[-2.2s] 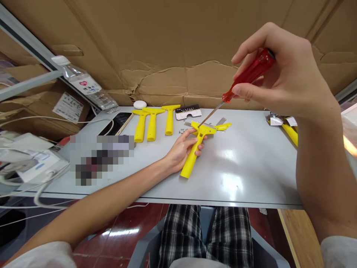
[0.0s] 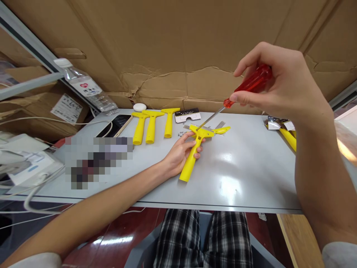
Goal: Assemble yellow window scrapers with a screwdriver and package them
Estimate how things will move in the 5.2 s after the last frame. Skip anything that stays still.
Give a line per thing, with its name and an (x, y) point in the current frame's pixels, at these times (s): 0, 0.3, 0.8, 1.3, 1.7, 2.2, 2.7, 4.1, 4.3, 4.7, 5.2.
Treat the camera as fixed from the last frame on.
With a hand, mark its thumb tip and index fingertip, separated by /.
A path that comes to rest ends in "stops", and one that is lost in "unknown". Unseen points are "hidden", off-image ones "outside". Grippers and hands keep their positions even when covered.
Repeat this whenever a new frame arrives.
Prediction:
right hand: (232, 100)/(241, 81) (235, 105)/(236, 76) (238, 103)/(234, 75) (234, 107)/(235, 77) (231, 100)/(237, 76) (235, 98)/(236, 79) (236, 98)/(235, 77) (232, 98)/(240, 84) (241, 103)/(236, 77) (233, 100)/(241, 85) (234, 98)/(237, 80)

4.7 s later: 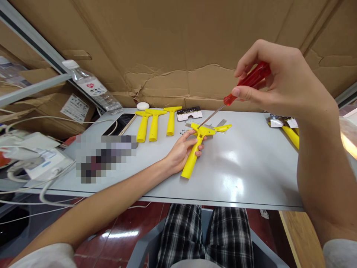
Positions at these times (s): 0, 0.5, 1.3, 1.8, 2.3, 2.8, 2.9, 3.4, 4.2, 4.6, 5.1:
right hand: (234, 97)/(241, 81) (234, 95)/(236, 77) (233, 96)/(237, 73) (246, 85)/(238, 71) (236, 94)/(240, 78) (239, 98)/(238, 77) (234, 98)/(237, 80) (236, 95)/(236, 76) (236, 100)/(233, 76) (231, 98)/(236, 83) (229, 97)/(237, 81)

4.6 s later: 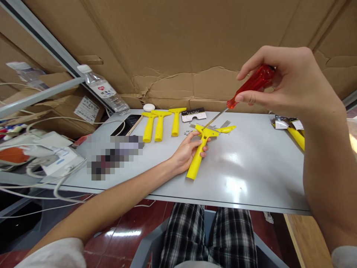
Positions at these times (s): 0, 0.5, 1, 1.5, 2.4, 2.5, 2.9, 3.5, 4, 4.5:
red-handled screwdriver: (239, 98) (240, 96) (240, 96) (239, 95) (237, 96) (236, 96) (236, 97) (259, 88) (251, 119) (239, 123)
right hand: (235, 100)/(241, 85) (234, 99)/(242, 83) (232, 99)/(239, 83) (232, 107)/(234, 78) (235, 91)/(244, 75) (234, 96)/(241, 74) (228, 111)/(228, 77) (255, 79)/(267, 69) (256, 115)/(263, 115) (248, 129)/(251, 122)

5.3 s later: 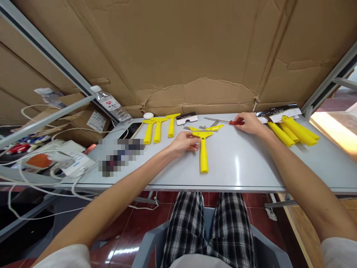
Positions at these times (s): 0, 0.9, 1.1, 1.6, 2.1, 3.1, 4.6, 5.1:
black and white packaging card: (187, 118) (187, 118) (187, 118) (187, 118) (187, 118) (188, 117) (213, 129) (212, 132)
left hand: (203, 141)/(201, 138) (188, 147)/(191, 144) (189, 145)/(189, 136) (189, 147)/(188, 139) (192, 149)/(189, 137) (183, 120)/(187, 119) (208, 128)/(207, 132) (205, 132)/(203, 124)
right hand: (236, 126)/(236, 124) (221, 141)/(220, 134) (221, 141)/(221, 134) (219, 146)/(221, 135) (217, 148)/(218, 137) (217, 146)/(217, 140) (221, 136)/(228, 124) (223, 137)/(228, 125)

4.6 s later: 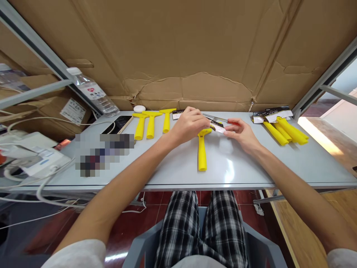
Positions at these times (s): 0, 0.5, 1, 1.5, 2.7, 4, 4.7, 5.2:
yellow window scraper: (202, 149) (202, 149) (202, 143) (203, 148) (202, 150) (206, 151) (206, 156) (205, 155)
black and white packaging card: (214, 125) (213, 128) (211, 150) (217, 179) (204, 153) (203, 138) stops
left hand: (209, 123)/(207, 128) (207, 128)/(204, 120) (196, 137)/(201, 129) (197, 149)/(207, 149) (202, 159)/(209, 153) (197, 144)/(199, 144) (197, 143)/(200, 139) (198, 143)/(199, 138)
right hand: (222, 132)/(228, 121) (225, 134)/(228, 122) (226, 157)/(216, 143) (237, 180)/(225, 169) (215, 150)/(214, 142) (212, 169)/(207, 166) (208, 176)/(203, 167) (208, 176)/(202, 163)

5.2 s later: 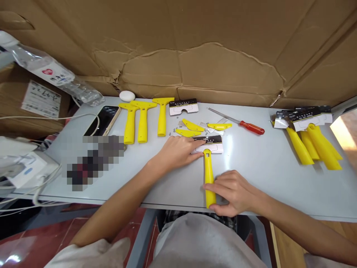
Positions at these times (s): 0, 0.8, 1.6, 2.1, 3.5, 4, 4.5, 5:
yellow window scraper: (209, 172) (210, 170) (210, 170) (210, 170) (268, 166) (307, 143) (302, 139) (304, 142)
black and white packaging card: (207, 144) (209, 143) (209, 143) (209, 143) (260, 139) (302, 119) stops
left hand: (201, 152)/(203, 143) (192, 162)/(194, 147) (192, 169)/(190, 150) unknown
right hand: (210, 205)/(204, 189) (221, 188)/(216, 178) (224, 167)/(233, 145) (223, 167)/(229, 146) (266, 163)/(263, 146) (305, 136)/(304, 124) (298, 135)/(301, 125) (290, 132)/(294, 126)

